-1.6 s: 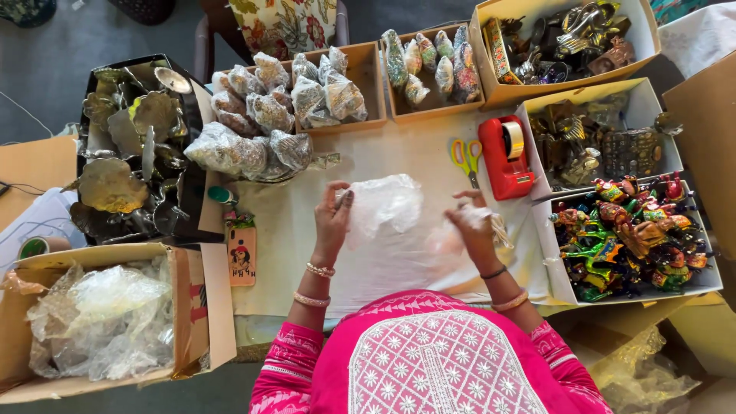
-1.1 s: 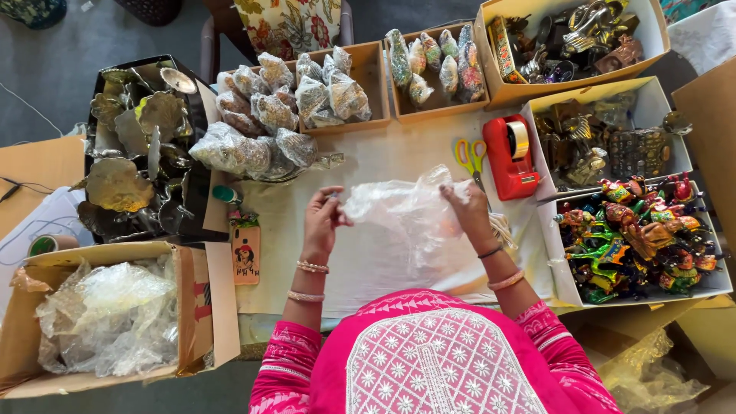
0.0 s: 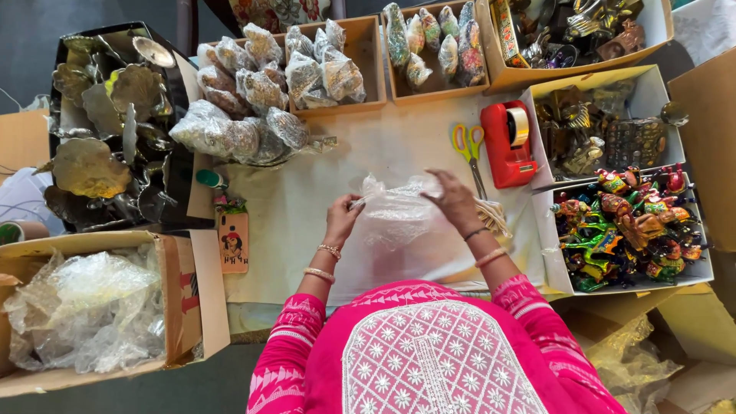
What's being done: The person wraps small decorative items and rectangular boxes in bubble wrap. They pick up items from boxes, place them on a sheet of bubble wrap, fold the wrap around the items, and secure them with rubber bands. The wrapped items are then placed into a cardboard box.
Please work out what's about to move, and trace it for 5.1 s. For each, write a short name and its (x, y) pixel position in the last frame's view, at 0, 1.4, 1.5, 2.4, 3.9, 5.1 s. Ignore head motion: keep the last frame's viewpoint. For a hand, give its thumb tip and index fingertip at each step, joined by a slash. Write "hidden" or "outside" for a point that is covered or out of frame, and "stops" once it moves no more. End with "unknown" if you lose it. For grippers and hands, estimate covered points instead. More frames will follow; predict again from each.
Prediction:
clear bubble wrap sheet: (397, 210) (388, 206) (392, 209) (384, 218) (387, 229) (387, 229)
white wiping cloth: (492, 216) (492, 216) (492, 216) (492, 216) (492, 216) (521, 167)
left hand: (362, 205)/(361, 199) (352, 253)/(369, 244) (346, 256)/(364, 251) (378, 239)/(368, 205) (143, 320)/(140, 313) (407, 213)/(406, 186)
right hand: (423, 189)/(434, 167) (443, 200)/(456, 181) (459, 187)/(459, 180) (455, 181)/(435, 180) (447, 234)/(450, 222) (533, 165)/(526, 154)

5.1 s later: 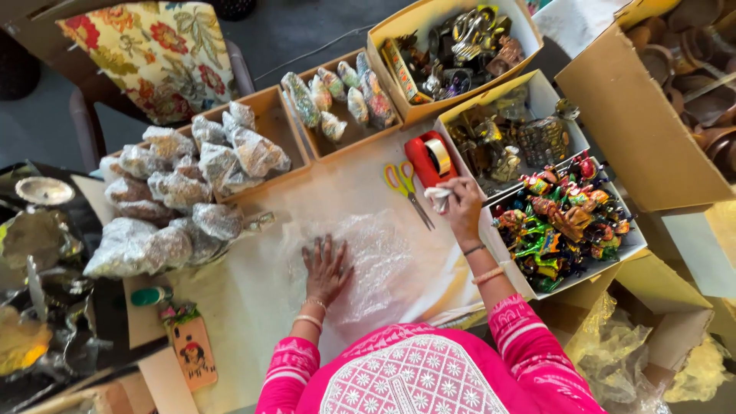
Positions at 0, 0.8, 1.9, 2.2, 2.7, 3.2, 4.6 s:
white wiping cloth: (439, 200) (403, 86) (412, 223) (401, 242) (340, 286) (363, 286) (365, 296)
gold floral painted box lid: (398, 71) (390, 70) (379, 234) (366, 271) (362, 283) (363, 276) (358, 260)
black box base with painted sides: (405, 74) (399, 76) (381, 227) (366, 263) (361, 272) (364, 268) (364, 264)
left hand: (352, 266)/(342, 240) (351, 263)/(341, 234) (325, 275)/(317, 247) (332, 289)/(325, 271) (344, 308)/(325, 294) (325, 294)/(312, 278) (325, 295)/(334, 286)
right hand: (450, 194)/(440, 186) (396, 92)/(412, 72) (424, 230)/(408, 228) (409, 236)/(400, 245) (344, 285)/(341, 271) (332, 303)/(322, 285) (362, 291)/(353, 284)

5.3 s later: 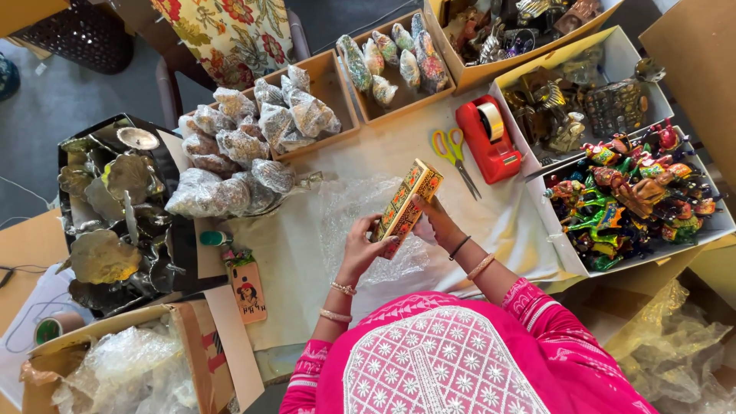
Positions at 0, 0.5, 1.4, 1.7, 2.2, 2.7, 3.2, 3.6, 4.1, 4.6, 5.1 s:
white wiping cloth: (424, 230) (438, 229) (428, 242) (430, 276) (428, 193) (383, 215) (394, 161) (414, 166) (396, 204) (384, 236) (381, 233)
gold floral painted box lid: (403, 199) (382, 203) (375, 193) (364, 191) (371, 188) (365, 184) (356, 181) (362, 176) (360, 178) (348, 178) (356, 176)
black box base with painted sides: (413, 206) (416, 216) (406, 227) (396, 224) (395, 217) (391, 215) (385, 213) (389, 205) (386, 206) (378, 204) (386, 191)
left hand: (394, 239)/(380, 214) (361, 224)/(375, 220) (391, 249)/(412, 243) (381, 246)/(393, 237) (383, 238)/(373, 208) (376, 236)/(371, 209) (366, 229)/(382, 219) (371, 223)/(382, 207) (367, 224)/(375, 210) (360, 217)/(373, 211) (366, 218)/(380, 220)
right hand: (417, 196)/(409, 187) (432, 190)/(404, 190) (431, 210)/(411, 222) (428, 263)/(419, 272) (435, 195)/(433, 191) (396, 238)/(380, 232) (409, 170)/(400, 161) (398, 190)/(402, 174) (400, 229)/(393, 223) (387, 226)/(382, 224) (387, 260)/(376, 254)

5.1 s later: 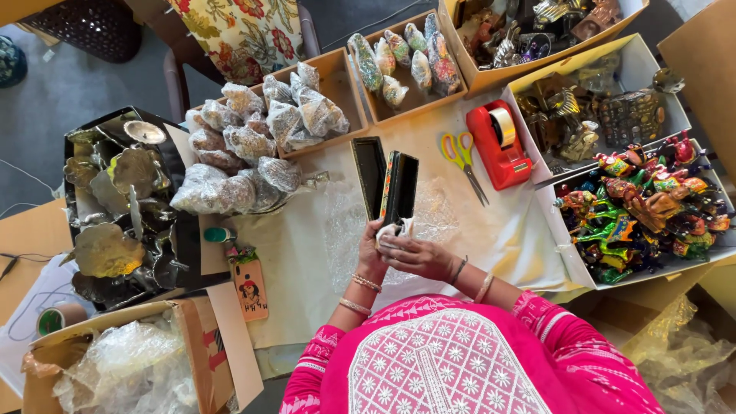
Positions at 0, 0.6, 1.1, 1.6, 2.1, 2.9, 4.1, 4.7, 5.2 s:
white wiping cloth: (393, 236) (399, 215) (402, 240) (441, 221) (430, 158) (392, 172) (409, 151) (404, 182) (470, 217)
gold floral painted box lid: (369, 176) (353, 167) (358, 175) (378, 192) (376, 193) (388, 194) (391, 192) (380, 179) (404, 190)
black box base with painted sides: (399, 193) (382, 191) (383, 203) (407, 218) (414, 205) stops
left hand: (378, 219)/(392, 221) (363, 208)/(381, 198) (364, 218)/(383, 207) (375, 225)/(379, 212) (345, 216)/(378, 215) (366, 215)/(390, 215) (374, 219)/(395, 217) (381, 211)/(370, 192) (400, 227)/(379, 201)
right hand: (399, 263)/(388, 257) (416, 236)/(405, 237) (404, 250)/(399, 246) (431, 187)/(433, 186) (428, 162)/(434, 145) (391, 198)/(386, 200) (406, 174)/(400, 171) (389, 219)/(386, 211) (481, 201)/(478, 199)

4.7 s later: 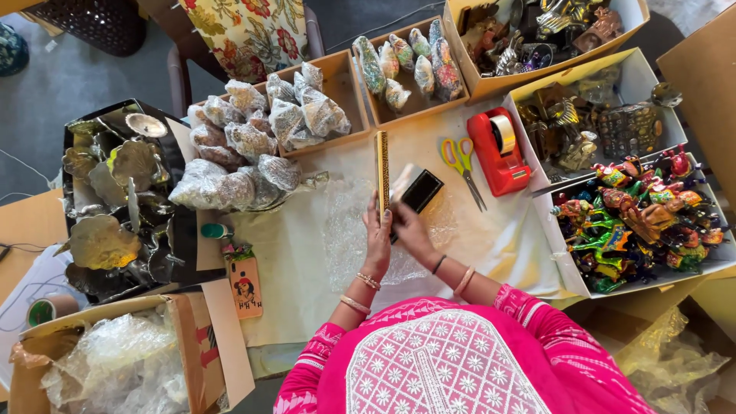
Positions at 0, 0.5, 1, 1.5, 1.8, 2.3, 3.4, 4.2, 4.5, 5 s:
clear bubble wrap sheet: (379, 230) (379, 230) (379, 230) (379, 230) (379, 230) (379, 230) (379, 230) (380, 211) (380, 209) (390, 214)
white wiping cloth: (404, 184) (467, 221) (462, 215) (489, 189) (485, 196) stops
gold floral painted box lid: (382, 178) (405, 191) (421, 205) (421, 206) (424, 225) (384, 222) (379, 231) (384, 206) stops
black box base with painted sides: (415, 199) (415, 199) (415, 199) (426, 208) (421, 218) (373, 213) (370, 224) (377, 200) (376, 202) (379, 206)
left hand: (382, 210)/(371, 191) (400, 228)/(379, 201) (410, 239)/(392, 209) (404, 242)/(392, 209) (391, 250)/(394, 218) (360, 244)/(352, 207) (359, 247)/(355, 231) (359, 229)/(359, 201) (364, 232)/(358, 206) (350, 189)/(357, 171)
right hand: (389, 219)/(386, 211) (480, 206)/(477, 204) (463, 206)/(462, 196) (466, 205)/(468, 182) (440, 206)/(441, 189) (408, 219)/(406, 206) (410, 235)/(404, 222) (422, 153)/(417, 144) (405, 214)/(396, 186) (413, 212)/(400, 190)

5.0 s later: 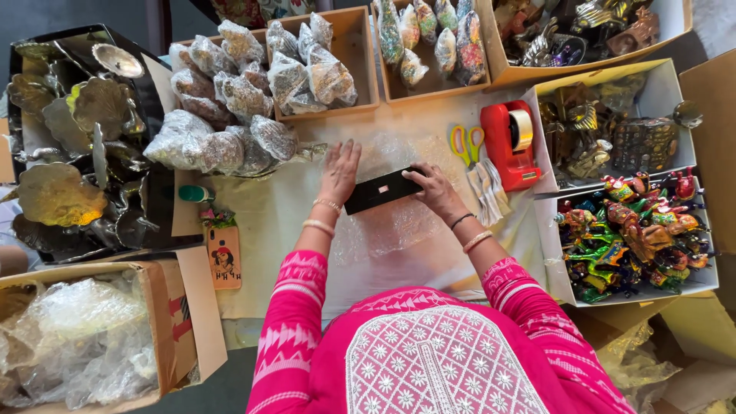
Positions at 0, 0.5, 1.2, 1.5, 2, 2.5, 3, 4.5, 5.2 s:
left hand: (348, 164)/(358, 144) (371, 166)/(369, 166) (365, 210)/(384, 186) (357, 233)/(370, 208) (366, 209)/(385, 190) (376, 214)/(386, 194) (368, 207)/(373, 192) (361, 199)/(367, 179) (366, 193)/(365, 189)
right hand: (414, 197)/(403, 173) (413, 198)/(406, 173) (417, 191)/(397, 178) (422, 197)/(404, 186) (420, 197)/(403, 183) (414, 230)/(409, 222) (396, 171)/(399, 169) (403, 172)/(409, 163) (410, 182)/(409, 174)

